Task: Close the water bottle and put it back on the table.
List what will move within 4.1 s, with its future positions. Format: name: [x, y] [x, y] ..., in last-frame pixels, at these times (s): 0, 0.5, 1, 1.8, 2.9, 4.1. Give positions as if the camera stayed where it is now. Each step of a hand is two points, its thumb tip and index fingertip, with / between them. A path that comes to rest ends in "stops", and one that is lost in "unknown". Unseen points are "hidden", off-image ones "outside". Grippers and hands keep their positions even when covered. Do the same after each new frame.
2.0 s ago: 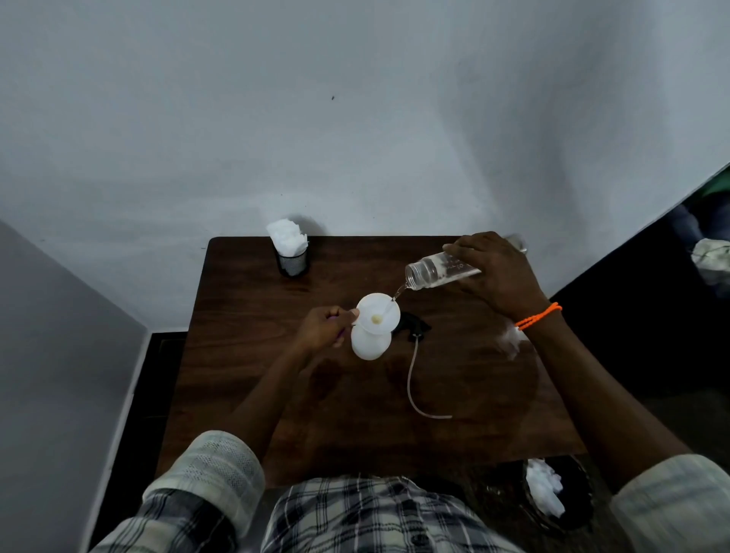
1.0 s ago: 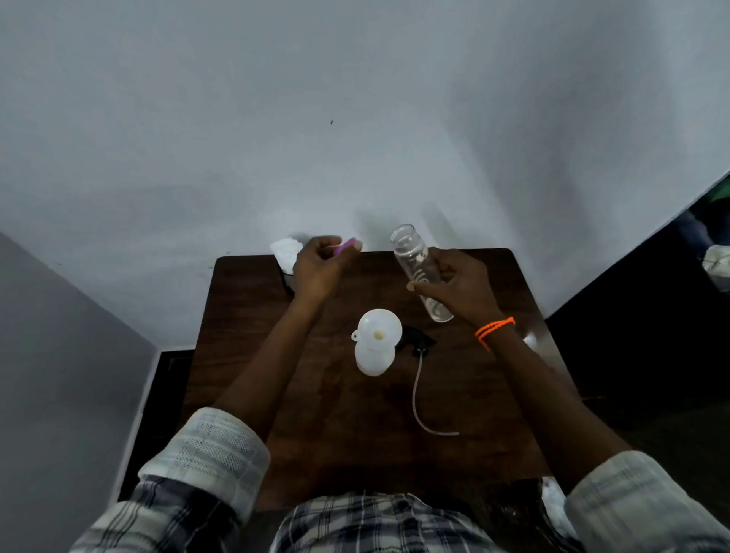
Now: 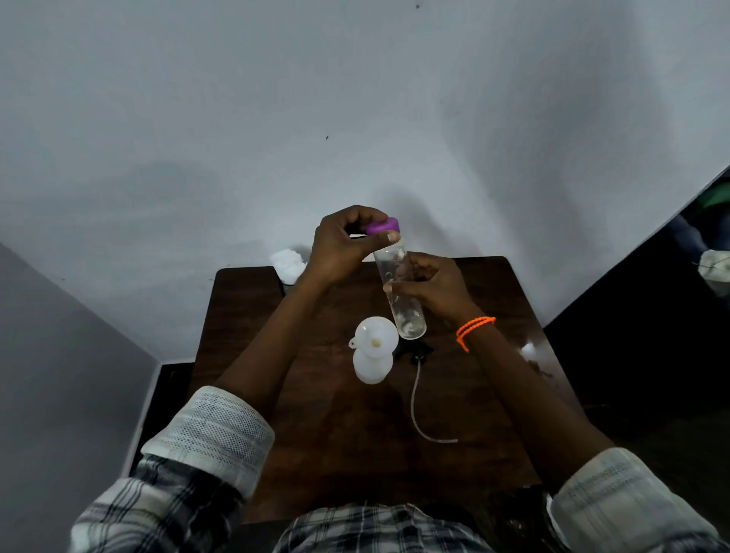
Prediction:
clear plastic water bottle: [400, 287] [394, 290] [393, 288] [393, 281] [383, 275] [361, 252]
purple bottle cap: [383, 227] [373, 228] [370, 226] [387, 221] [382, 216] [358, 199]
left hand: [393, 238]/[383, 224] [391, 237]/[376, 222] [384, 237]/[372, 219] [370, 216]/[371, 216] [367, 219]/[358, 215] [363, 213]/[358, 196]
right hand: [388, 290]/[397, 271] [382, 292]/[389, 268] [377, 289]/[386, 267] [381, 281]/[391, 261] [373, 272]/[384, 248] [351, 254]/[362, 238]

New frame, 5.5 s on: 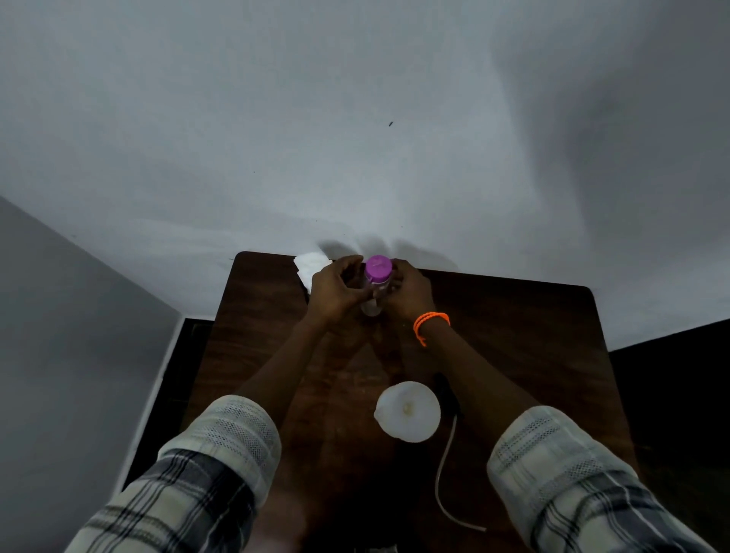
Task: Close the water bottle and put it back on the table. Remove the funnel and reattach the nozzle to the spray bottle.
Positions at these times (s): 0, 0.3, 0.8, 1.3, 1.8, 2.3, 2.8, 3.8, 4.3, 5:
white plastic funnel: [408, 408] [408, 408] [408, 408] [411, 407] [412, 405] [417, 368] [410, 336] [417, 324] stops
white spray bottle body: [405, 433] [405, 433] [405, 433] [405, 433] [405, 433] [405, 433] [405, 433] [405, 433] [401, 414] [396, 414]
black spray nozzle with tube: [449, 398] [449, 398] [449, 398] [449, 398] [449, 398] [449, 398] [449, 398] [449, 398] [456, 393] [476, 374]
left hand: [378, 292]/[360, 263] [366, 312]/[352, 287] [376, 404]/[377, 410] [385, 420]/[385, 414] [384, 417]/[385, 408] [387, 365]/[388, 365] [392, 344]/[390, 337] [382, 366]/[384, 357] [408, 454]/[392, 387] [402, 446]/[381, 395]
right hand: [373, 301]/[384, 271] [387, 325]/[404, 286] [435, 373]/[438, 371] [441, 405]/[441, 396] [438, 401]/[440, 392] [435, 378]/[432, 360] [409, 341]/[419, 328] [454, 357]/[460, 355] [455, 405]/[469, 413] [472, 389]/[481, 391]

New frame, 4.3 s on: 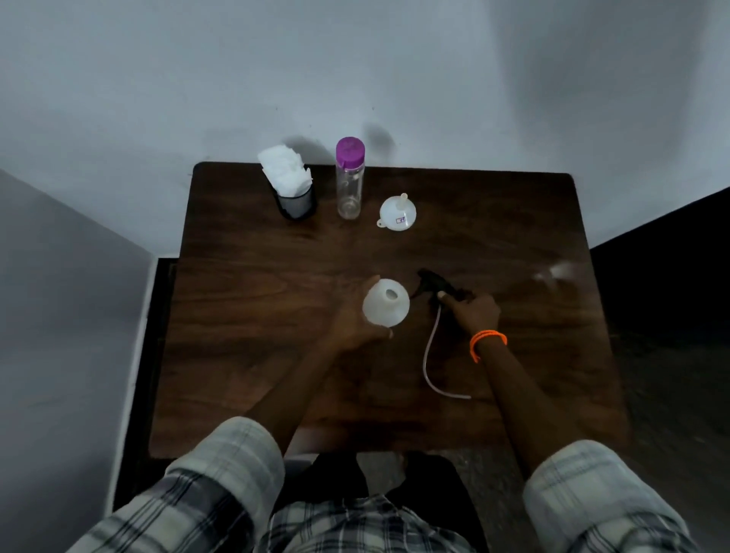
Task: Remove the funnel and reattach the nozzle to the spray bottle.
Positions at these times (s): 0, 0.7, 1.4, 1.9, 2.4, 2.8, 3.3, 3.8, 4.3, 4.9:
white spray bottle body: [386, 303] [381, 304] [367, 310] [367, 297] [359, 286] [362, 280] [374, 274] [386, 281] [382, 277] [378, 275]
black spray nozzle with tube: [439, 286] [459, 263] [501, 147] [493, 142] [458, 118] [408, 177] [394, 210] [402, 212] [392, 206] [389, 206]
left hand: [395, 337]/[375, 281] [389, 331]/[366, 289] [382, 346]/[355, 290] [380, 334]/[357, 277] [374, 323]/[352, 264] [378, 318]/[352, 258] [387, 312]/[361, 249] [407, 317]/[380, 253] [401, 313]/[375, 256] [394, 309]/[367, 256]
right hand: [439, 294]/[453, 301] [455, 274]/[464, 276] [494, 167]/[488, 164] [484, 172]/[492, 170] [445, 181]/[467, 129] [383, 229]/[397, 217] [364, 257]/[381, 240] [359, 253]/[405, 245] [367, 254]/[387, 242] [362, 250]/[381, 240]

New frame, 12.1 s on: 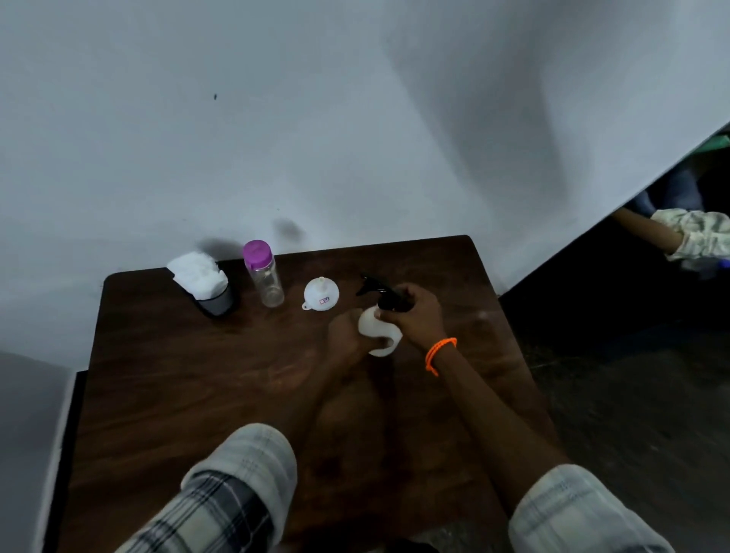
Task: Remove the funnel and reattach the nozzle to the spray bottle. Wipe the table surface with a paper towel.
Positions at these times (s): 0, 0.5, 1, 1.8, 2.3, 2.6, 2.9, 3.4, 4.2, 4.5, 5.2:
white spray bottle body: [380, 328] [375, 287] [376, 284] stops
black spray nozzle with tube: [386, 294] [387, 259] [392, 258] [385, 256] stops
white paper towel: hidden hidden hidden hidden hidden [213, 291] [215, 292] [233, 334] [177, 351] [174, 339] [103, 412]
right hand: [377, 317]/[390, 300] [378, 279]/[389, 257] [383, 277]/[391, 255] [231, 311]/[233, 316] [212, 290]/[209, 295] [211, 300]/[207, 300] [217, 299]/[214, 298] [239, 334]/[238, 335] [183, 386]/[191, 361] [181, 387]/[192, 364] [117, 456]/[114, 422]

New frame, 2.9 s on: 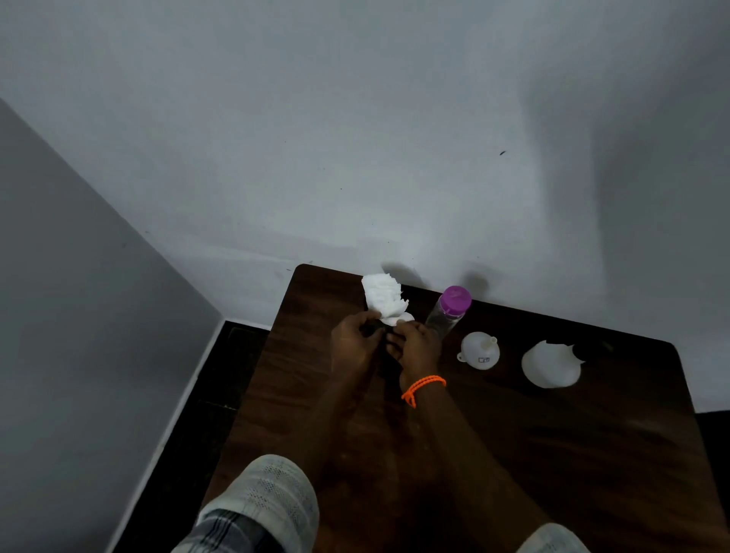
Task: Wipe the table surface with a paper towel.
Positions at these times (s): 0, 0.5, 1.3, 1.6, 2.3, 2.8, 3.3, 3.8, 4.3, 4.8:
white paper towel: [397, 319] [399, 365] [340, 356] [337, 342] [269, 385] [238, 485] [304, 495] [348, 369] [379, 352] [365, 412]
left hand: [382, 331]/[379, 317] [381, 346]/[387, 348] [335, 390]/[338, 359] [328, 366]/[333, 338] [264, 431]/[264, 403] outside/[239, 517] outside/[302, 515] [344, 405]/[341, 379] [370, 376]/[372, 355] [360, 458]/[357, 429]
right hand: [396, 326]/[395, 325] [411, 371]/[404, 368] [340, 393]/[345, 369] [331, 390]/[340, 369] [270, 431]/[273, 397] [251, 545]/[245, 500] outside/[311, 510] [353, 409]/[352, 379] [382, 390]/[384, 363] [372, 463]/[373, 426]

